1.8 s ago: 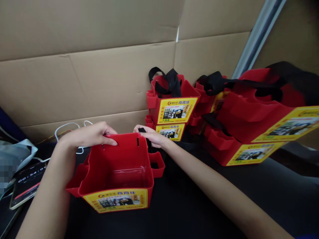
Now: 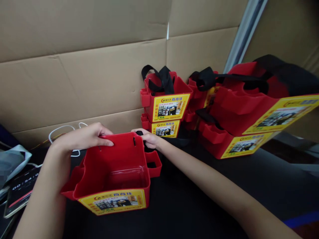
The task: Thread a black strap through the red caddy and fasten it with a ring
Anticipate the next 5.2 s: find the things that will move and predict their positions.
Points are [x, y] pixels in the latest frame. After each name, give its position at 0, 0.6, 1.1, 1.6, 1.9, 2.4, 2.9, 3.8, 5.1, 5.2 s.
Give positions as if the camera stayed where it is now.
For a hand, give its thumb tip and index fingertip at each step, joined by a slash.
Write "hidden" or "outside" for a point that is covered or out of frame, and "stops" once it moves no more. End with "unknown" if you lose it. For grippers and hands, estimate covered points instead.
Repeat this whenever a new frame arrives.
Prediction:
red plastic caddy with yellow label: [114, 174] [123, 177] [122, 177] [123, 176] [124, 175] [124, 175] [124, 175] [124, 175] [124, 176] [126, 176]
black strap with metal ring: [140, 134] [139, 136] [128, 150] [88, 156] [100, 160] [101, 168] [40, 197] [119, 193] [123, 198] [124, 198]
left hand: [114, 145]/[111, 149] [129, 143]/[120, 139] [117, 160]/[112, 167] outside [64, 130]/[69, 134] [76, 170]/[80, 167] [16, 155]/[29, 153] unknown
right hand: [136, 139]/[131, 134] [137, 140]/[132, 134] [138, 141]/[124, 135] [139, 140]/[122, 134] [128, 149]/[126, 150] [133, 164]/[130, 161] [112, 133]/[97, 125] [75, 132]/[78, 140] [107, 139]/[107, 141] [106, 135]/[102, 138]

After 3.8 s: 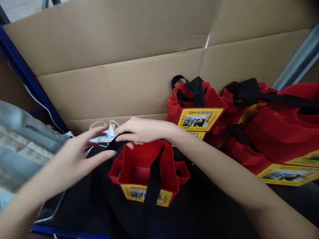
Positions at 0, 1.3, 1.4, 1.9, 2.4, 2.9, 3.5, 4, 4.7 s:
red plastic caddy with yellow label: [148, 173] [150, 175] [150, 176] [146, 170] [146, 170] [145, 169] [144, 176] [145, 181] [145, 181]
black strap with metal ring: [152, 189] [148, 192] [148, 192] [141, 185] [138, 174] [141, 174] [139, 146] [128, 137] [142, 140]
right hand: [122, 136]/[121, 141] [138, 142]/[136, 142] [137, 139]/[132, 139] [133, 137]/[130, 139] [150, 124]/[143, 121] [145, 128]/[141, 125] [145, 122]/[144, 121] [138, 119]/[136, 117] [154, 129]/[151, 130]

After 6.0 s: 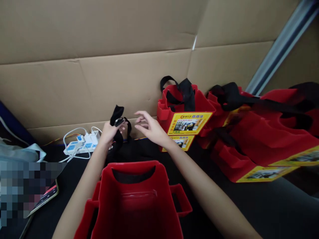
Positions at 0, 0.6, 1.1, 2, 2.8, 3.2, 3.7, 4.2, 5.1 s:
black strap with metal ring: [122, 136] [109, 129] [124, 134] [128, 134] [134, 135] [135, 138] [133, 138] [133, 139] [130, 141]
left hand: [125, 121]/[123, 121] [85, 114]/[83, 112] [128, 128]/[129, 118] [134, 127]/[133, 124] [133, 129]/[129, 132] [137, 132]/[135, 130] [135, 131]/[135, 127] [131, 136]/[135, 131] [127, 136]/[132, 133]
right hand: [135, 129]/[134, 117] [151, 149]/[148, 143] [131, 143]/[131, 133] [134, 133]/[130, 132] [138, 129]/[136, 128] [139, 127]/[140, 128] [136, 130]/[138, 128] [137, 131]/[139, 131] [136, 134]/[133, 132]

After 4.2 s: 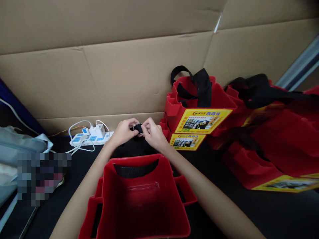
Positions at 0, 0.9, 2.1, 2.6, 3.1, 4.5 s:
black strap with metal ring: [138, 135] [134, 137] [136, 142] [139, 138] [134, 133] [150, 176]
left hand: [136, 131]/[140, 126] [131, 131]/[137, 128] [136, 135]/[143, 127] [139, 132]/[139, 132] [129, 124]/[124, 127] [145, 171]/[132, 162]
right hand: [141, 126]/[144, 127] [141, 129]/[138, 127] [139, 136]/[135, 131] [141, 128]/[143, 131] [144, 129]/[140, 128] [180, 121]/[169, 126]

